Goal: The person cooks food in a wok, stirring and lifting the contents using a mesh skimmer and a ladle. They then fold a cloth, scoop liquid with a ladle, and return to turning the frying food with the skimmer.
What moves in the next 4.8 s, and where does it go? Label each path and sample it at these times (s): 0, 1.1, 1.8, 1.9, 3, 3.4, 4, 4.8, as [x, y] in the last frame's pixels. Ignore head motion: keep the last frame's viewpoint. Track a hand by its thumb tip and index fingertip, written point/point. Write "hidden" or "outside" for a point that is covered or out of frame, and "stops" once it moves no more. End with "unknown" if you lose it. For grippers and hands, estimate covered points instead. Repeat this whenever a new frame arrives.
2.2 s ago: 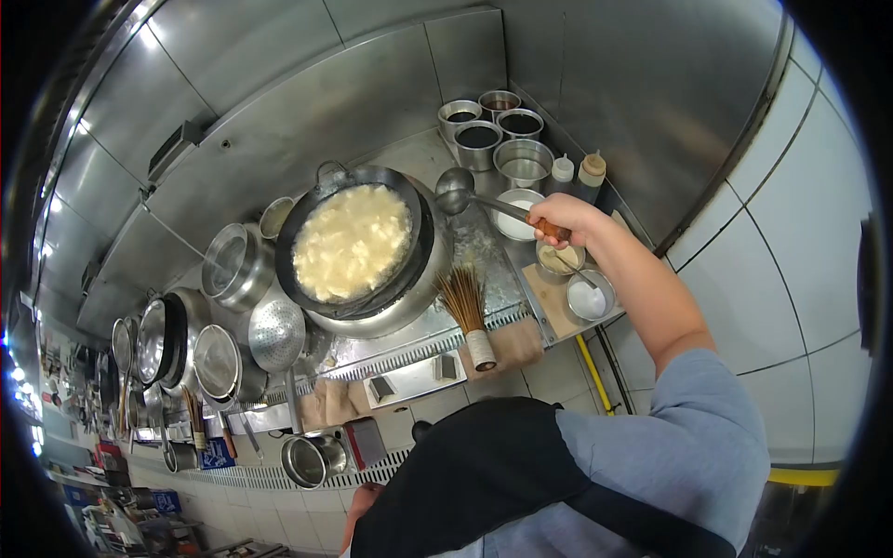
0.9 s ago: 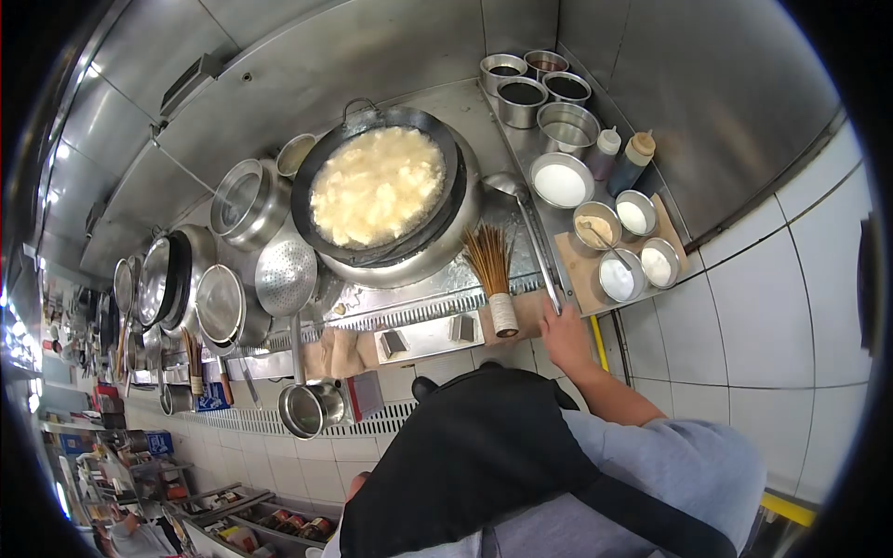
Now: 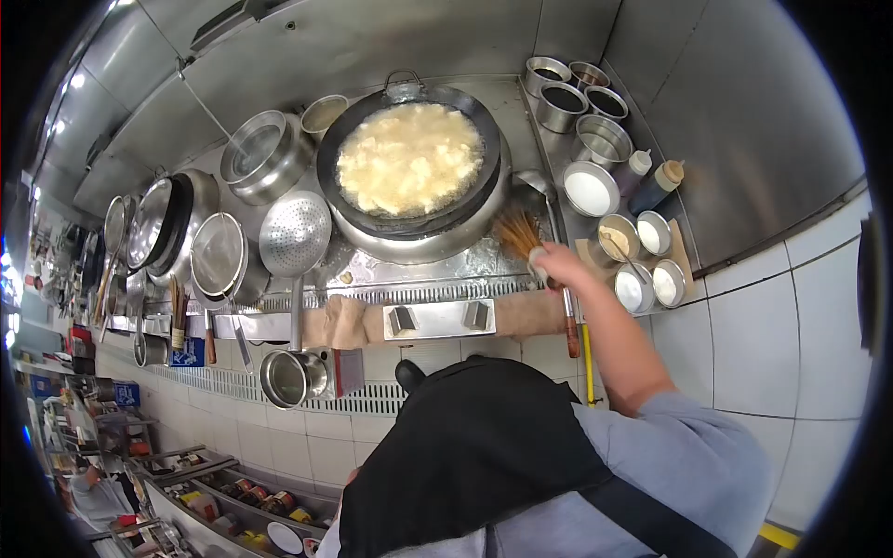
bamboo wok brush: [530, 244] [528, 247] [521, 269] [513, 268] [515, 274] stops
wire mesh skimmer: [218, 255] [218, 255] [218, 255] [218, 255] [242, 114] [449, 85] [433, 121] [384, 104]
left hand: [371, 466]/[368, 468] [381, 447]/[378, 448] [389, 466]/[385, 471] [387, 469]/[383, 476] [361, 485]/[358, 478] [328, 447]/[327, 449] unknown
right hand: [533, 270]/[534, 265] [527, 269]/[530, 250] [499, 291]/[515, 279] [479, 291]/[498, 288] [293, 255]/[289, 254] [512, 202]/[514, 201] [480, 208]/[484, 209] [487, 225]/[485, 236]

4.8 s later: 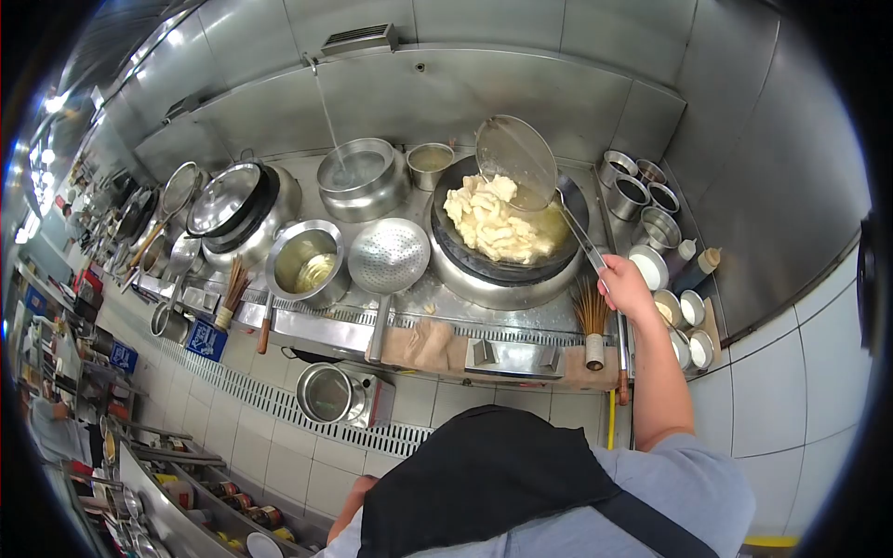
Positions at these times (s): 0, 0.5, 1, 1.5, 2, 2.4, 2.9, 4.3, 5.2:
wire mesh skimmer: [516, 163] [537, 197] [551, 194] [559, 159] [547, 209] [554, 192] [554, 172] [536, 176] [557, 204]
right hand: [602, 270]/[599, 278] [590, 288]/[585, 289] [600, 286]/[593, 284] [612, 241]/[608, 245] [597, 278]/[594, 280] [603, 269]/[597, 269] [610, 243]/[606, 248] [620, 269]/[617, 274] [600, 288]/[594, 287]

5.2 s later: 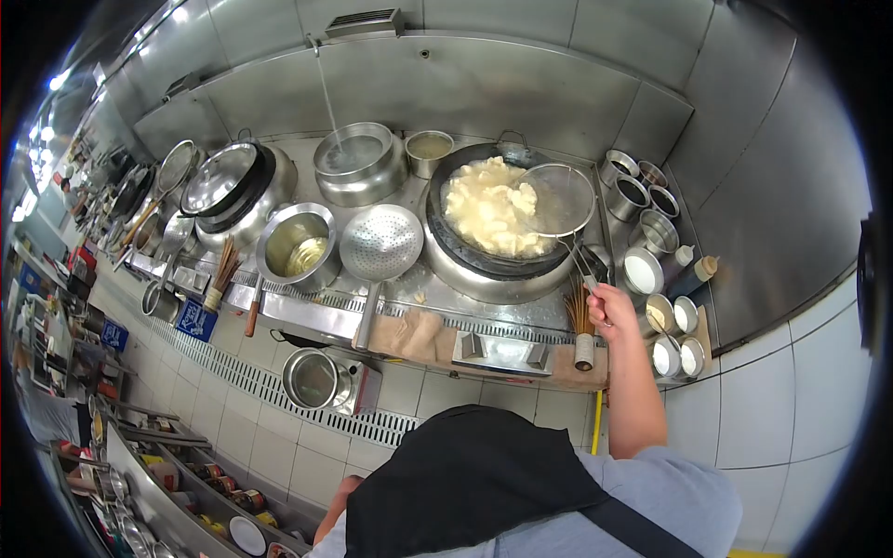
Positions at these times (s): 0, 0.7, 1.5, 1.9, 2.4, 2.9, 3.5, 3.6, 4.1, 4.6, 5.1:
wire mesh skimmer: [555, 199] [584, 172] [548, 161] [543, 155] [506, 163] [528, 164] [508, 182] [499, 180] [493, 190] [533, 164] [544, 182]
right hand: [594, 289]/[588, 287] [596, 264]/[596, 257] [632, 238]/[631, 238] [618, 226]/[616, 224] [565, 248]/[563, 255] [628, 268]/[626, 267] [580, 279]/[576, 278] [566, 278]/[565, 277] [534, 274]/[529, 277] [594, 265]/[590, 263] [639, 290]/[635, 288]

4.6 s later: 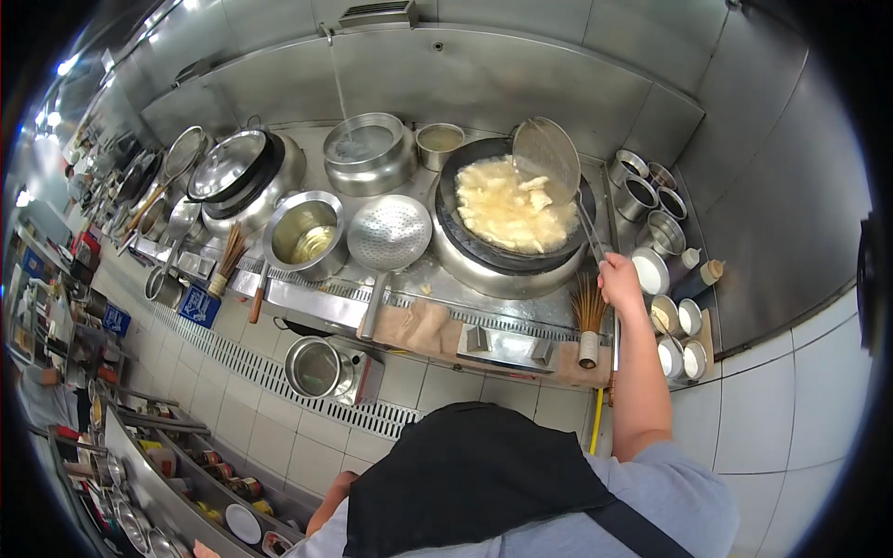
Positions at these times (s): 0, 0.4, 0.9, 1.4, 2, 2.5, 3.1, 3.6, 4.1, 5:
wire mesh skimmer: [546, 159] [556, 178] [524, 188] [550, 165] [546, 192] [544, 146] [499, 182] [502, 179] [488, 161] [541, 156]
right hand: [602, 263]/[598, 260] [646, 290]/[642, 288] [619, 311]/[612, 303] [625, 306]/[623, 291] [624, 304]/[621, 290] [608, 222]/[604, 219] [601, 244]/[592, 229] [591, 278]/[585, 266] [552, 256]/[551, 253] [583, 246]/[579, 249]

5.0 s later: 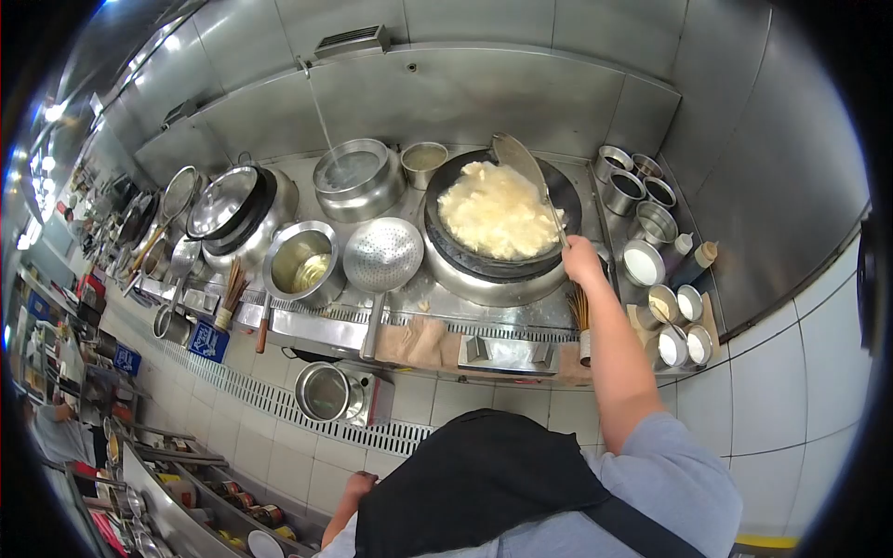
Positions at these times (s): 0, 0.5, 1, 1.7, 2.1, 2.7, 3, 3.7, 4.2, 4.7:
wire mesh skimmer: [518, 163] [486, 180] [554, 164] [525, 196] [531, 168] [527, 146] [557, 165] [507, 202] [533, 176] [532, 157]
left hand: [378, 478]/[375, 479] [380, 493]/[376, 497] [377, 482]/[373, 485] [373, 481]/[368, 481] [377, 479]/[376, 479] [384, 489]/[381, 490] [382, 487]/[378, 488] [375, 487]/[374, 487] [378, 476]/[373, 482] [381, 494]/[378, 497]
right hand: [569, 247]/[566, 249] [575, 238]/[568, 228] [614, 239]/[615, 241] [562, 267]/[565, 268] [588, 256]/[583, 254] [601, 237]/[596, 239] [614, 237]/[614, 244] [565, 268]/[565, 271] [588, 259]/[589, 257] [591, 254]/[583, 252]

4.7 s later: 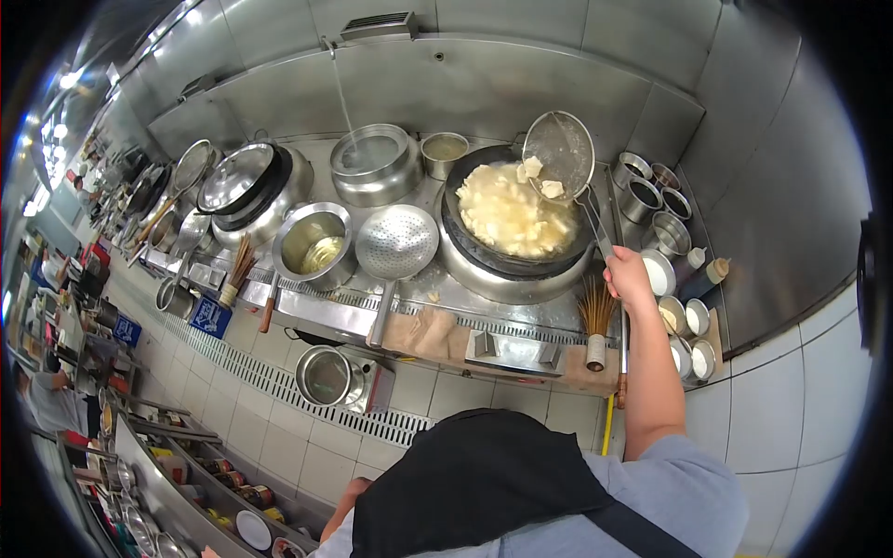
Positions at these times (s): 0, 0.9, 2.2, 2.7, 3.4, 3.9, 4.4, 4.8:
wire mesh skimmer: [558, 156] [558, 146] [545, 150] [562, 144] [553, 186] [557, 179] [568, 154] [627, 159]
left hand: [375, 483]/[372, 486] [376, 478]/[373, 480] [380, 468]/[375, 468] [377, 479]/[372, 480] stops
right hand: [609, 259]/[601, 256] [619, 261]/[612, 252] [612, 250]/[609, 251] [627, 239]/[621, 237] [600, 263]/[596, 263] [612, 267]/[611, 259] [611, 241]/[607, 240] [657, 248]/[656, 242]

